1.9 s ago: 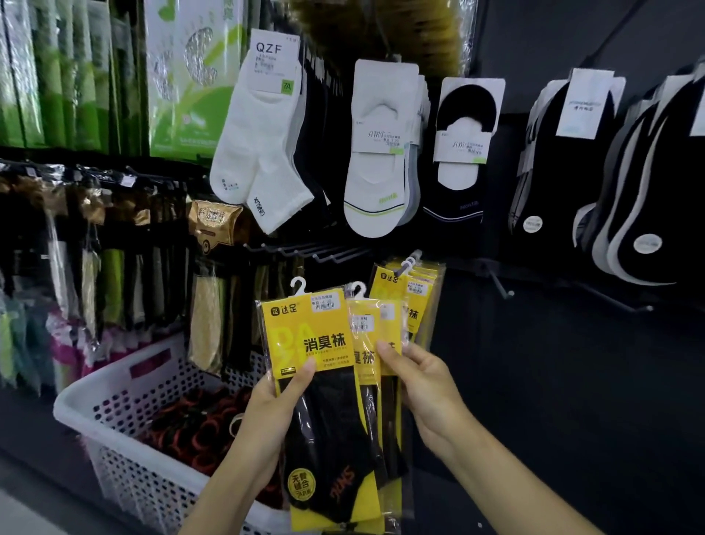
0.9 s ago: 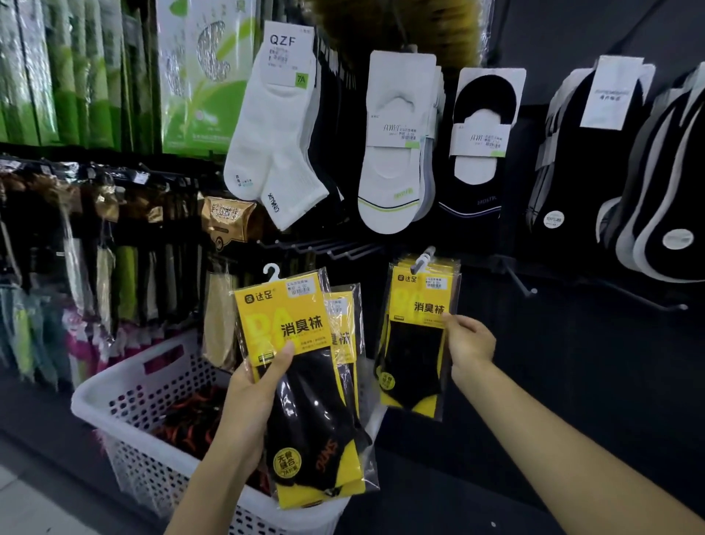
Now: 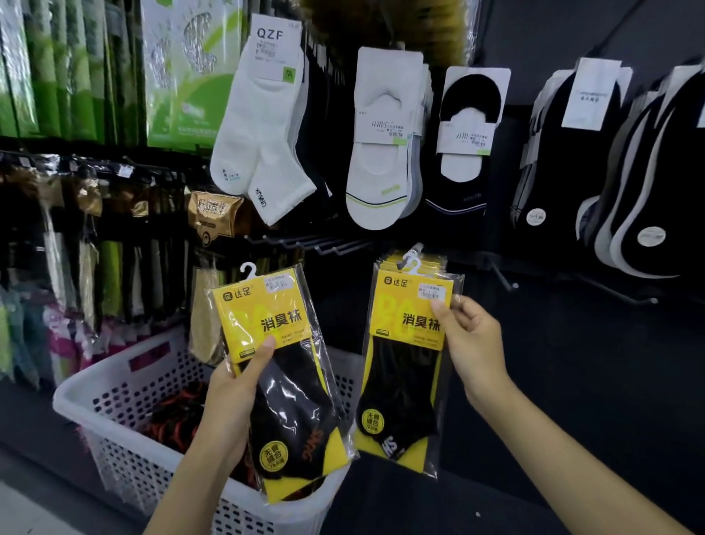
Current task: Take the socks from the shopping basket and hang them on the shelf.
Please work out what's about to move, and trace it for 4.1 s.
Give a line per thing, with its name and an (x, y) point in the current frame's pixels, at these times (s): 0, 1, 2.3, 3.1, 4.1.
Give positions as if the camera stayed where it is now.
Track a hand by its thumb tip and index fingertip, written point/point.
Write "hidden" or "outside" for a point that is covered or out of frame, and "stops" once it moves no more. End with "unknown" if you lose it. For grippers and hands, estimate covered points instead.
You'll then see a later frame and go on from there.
yellow pack of black socks with white lettering: (403, 370) (425, 324) hidden hidden hidden
yellow pack of black socks with orange lettering: (282, 383) (373, 405) (410, 321) (411, 377) (411, 377)
left hand: (271, 340)/(275, 328) (373, 365)/(371, 350) (388, 335)/(374, 316) outside outside
right hand: (433, 299)/(428, 296) (398, 344)/(387, 345) (446, 347)/(444, 352) outside outside

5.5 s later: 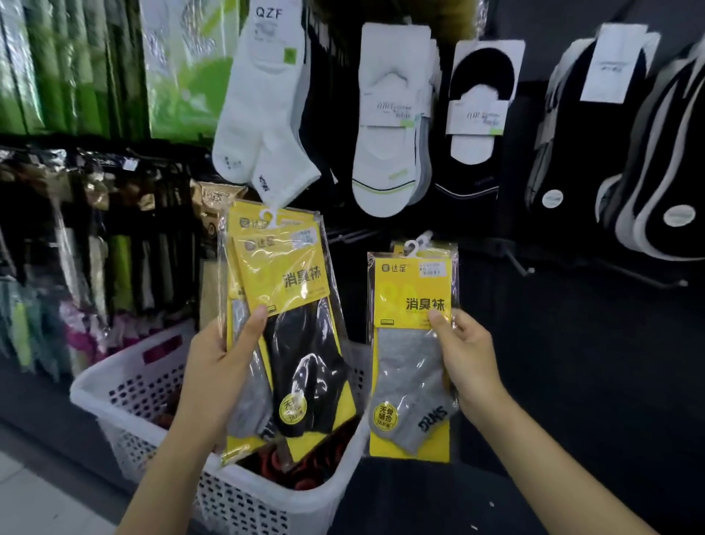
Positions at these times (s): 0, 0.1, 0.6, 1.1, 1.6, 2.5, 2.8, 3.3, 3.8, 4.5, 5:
yellow pack of grey socks with dark lettering: (412, 356) (407, 361) (410, 314) (428, 263) (428, 263) hidden hidden hidden hidden hidden hidden
yellow pack of black socks: (297, 336) (297, 335) (310, 357) (388, 401) (422, 382) (421, 310) (421, 310) hidden hidden hidden hidden
yellow pack of grey socks with SHU lettering: (249, 381) (249, 375) (261, 391) (327, 374) (285, 349) (336, 361) (395, 390) (398, 348) (427, 315) hidden hidden
yellow pack of black socks with orange lettering: hidden hidden hidden (306, 329) (227, 302) (281, 320) (313, 364) (295, 343) (357, 365) (396, 365) (411, 316)
left hand: (261, 310)/(231, 354) (261, 307)/(231, 346) (279, 326)/(250, 369) (319, 338)/(300, 379) (242, 314)/(234, 365) (302, 326)/(293, 372) (305, 329)/(286, 374) (278, 319)/(267, 358) (351, 336)/(358, 334) (378, 329)/(364, 300) (408, 333)/(376, 303)
right hand: (430, 308)/(420, 312) (426, 311)/(416, 314) (438, 310)/(441, 310) (399, 320)/(395, 317) (455, 307)/(444, 303) (391, 295)/(378, 292) (429, 307)/(417, 295) (423, 280)/(420, 291) (419, 306)/(400, 312) (419, 296)/(413, 298) (428, 310)/(429, 324)

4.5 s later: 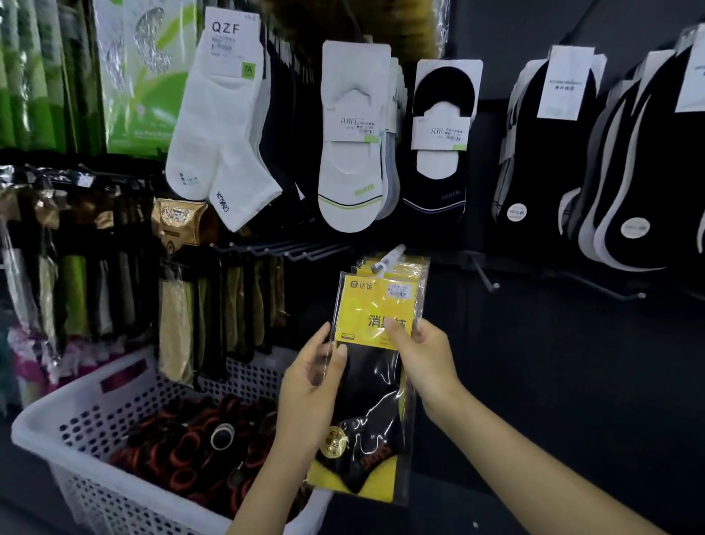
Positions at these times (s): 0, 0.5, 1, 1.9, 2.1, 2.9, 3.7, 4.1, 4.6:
yellow pack of black socks with orange lettering: (367, 386) (385, 333) (374, 394) (374, 394) (374, 394) (374, 394) (374, 394) (374, 394) hidden
yellow pack of plain grey socks: hidden hidden outside outside outside outside outside (407, 462) (375, 393)
yellow pack of white socks with green lettering: hidden hidden hidden hidden hidden hidden hidden (341, 423) (269, 403)
yellow pack of black socks with orange lettering: hidden hidden hidden hidden hidden hidden hidden (315, 396) (215, 354)
left hand: (344, 351)/(332, 320) (381, 351)/(349, 320) outside outside outside outside (423, 492)/(424, 470) (388, 432)/(371, 402) (237, 345)/(233, 389)
right hand: (388, 314)/(382, 316) (400, 327)/(403, 341) outside outside outside outside outside/(502, 482) (424, 393)/(422, 389) (403, 319)/(395, 316)

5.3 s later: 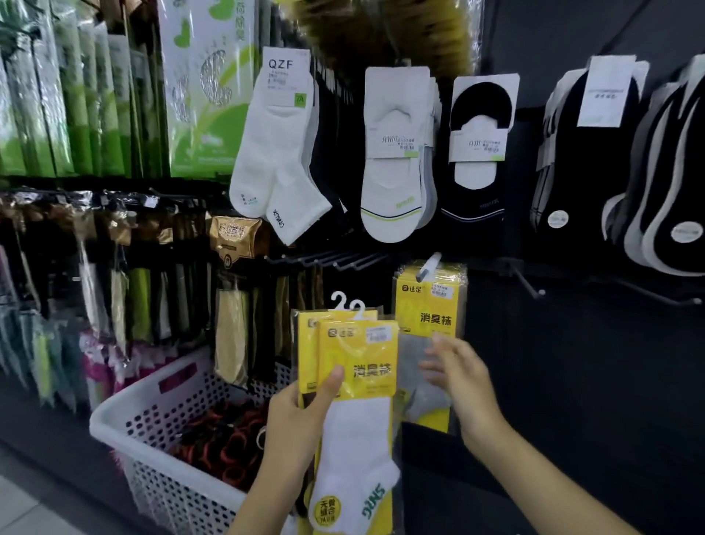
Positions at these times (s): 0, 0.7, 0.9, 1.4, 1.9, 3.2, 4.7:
yellow pack of white socks with green lettering: (357, 430) (444, 390) (423, 383) (425, 356) hidden hidden hidden
yellow pack of black socks with orange lettering: (307, 381) (308, 406) (311, 400) (359, 411) (430, 390) (390, 340) (390, 340)
left hand: (344, 370)/(345, 409) (285, 348)/(270, 401) (285, 345)/(270, 398) (334, 352)/(321, 400) (397, 357)/(397, 337) outside (515, 523)/(495, 497)
right hand: (431, 337)/(426, 341) (450, 298)/(440, 298) (435, 295)/(430, 306) (456, 332)/(456, 334) (447, 334)/(442, 329) outside outside

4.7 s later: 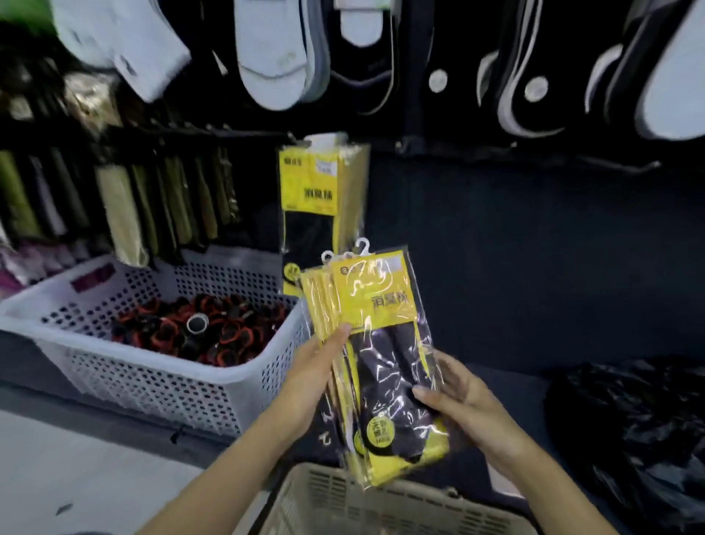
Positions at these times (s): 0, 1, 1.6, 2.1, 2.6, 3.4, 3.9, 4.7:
yellow pack of black socks with orange lettering: (388, 364) (304, 246) hidden hidden hidden (307, 229) stops
yellow pack of black socks: hidden (172, 223) (296, 250) (403, 266) (399, 246) (398, 159) hidden hidden
yellow pack of white socks with green lettering: hidden hidden (250, 203) (296, 240) (285, 238) (341, 266) (370, 252) (386, 237)
yellow pack of black socks: hidden hidden (245, 206) (241, 199) (231, 196) (314, 227) (308, 252) (295, 254)
left hand: (352, 324)/(355, 319) (161, 184)/(130, 222) (282, 211)/(290, 215) (266, 184)/(261, 235) (260, 184)/(266, 238) (339, 226)/(319, 261) (301, 207)/(285, 254) (272, 196)/(292, 223)
right hand: (415, 389)/(413, 351) (320, 189)/(320, 196) (321, 192)/(328, 191) (430, 206)/(421, 204) (418, 192)/(420, 200) (377, 174)/(380, 181) (413, 135)/(407, 139) (409, 192)/(412, 203)

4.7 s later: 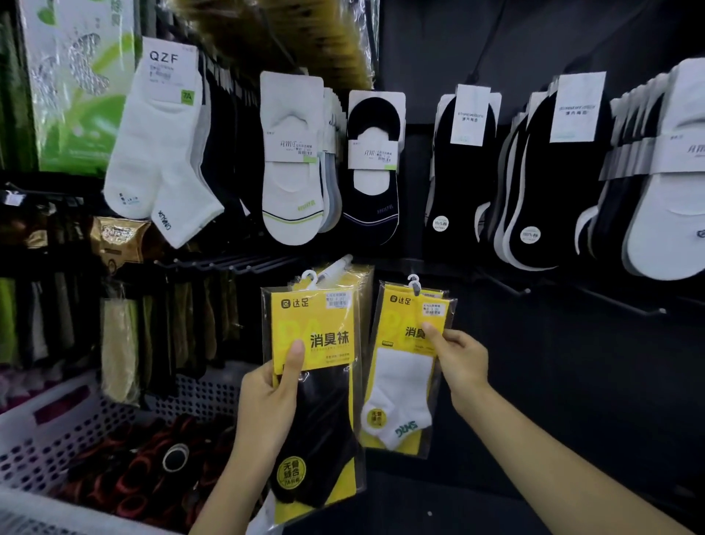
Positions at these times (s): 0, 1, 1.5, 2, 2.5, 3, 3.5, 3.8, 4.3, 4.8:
yellow pack of black socks: (314, 399) (418, 393) (411, 354) stops
yellow pack of black socks: hidden hidden hidden outside outside outside outside outside (418, 507) (445, 405)
bunch of yellow packs of black socks: hidden hidden hidden hidden hidden hidden outside (383, 525) (347, 475) (330, 447)
left hand: (298, 346)/(314, 368) (395, 391)/(377, 352) (383, 444)/(368, 420) outside outside outside outside/(360, 498) (417, 465)/(416, 451) (378, 438)/(372, 425) (306, 387)/(308, 411)
right hand: (424, 323)/(427, 333) (435, 335)/(430, 332) (452, 393)/(447, 400) outside outside outside outside (481, 526)/(475, 471) (429, 409)/(423, 397) (455, 330)/(449, 326)

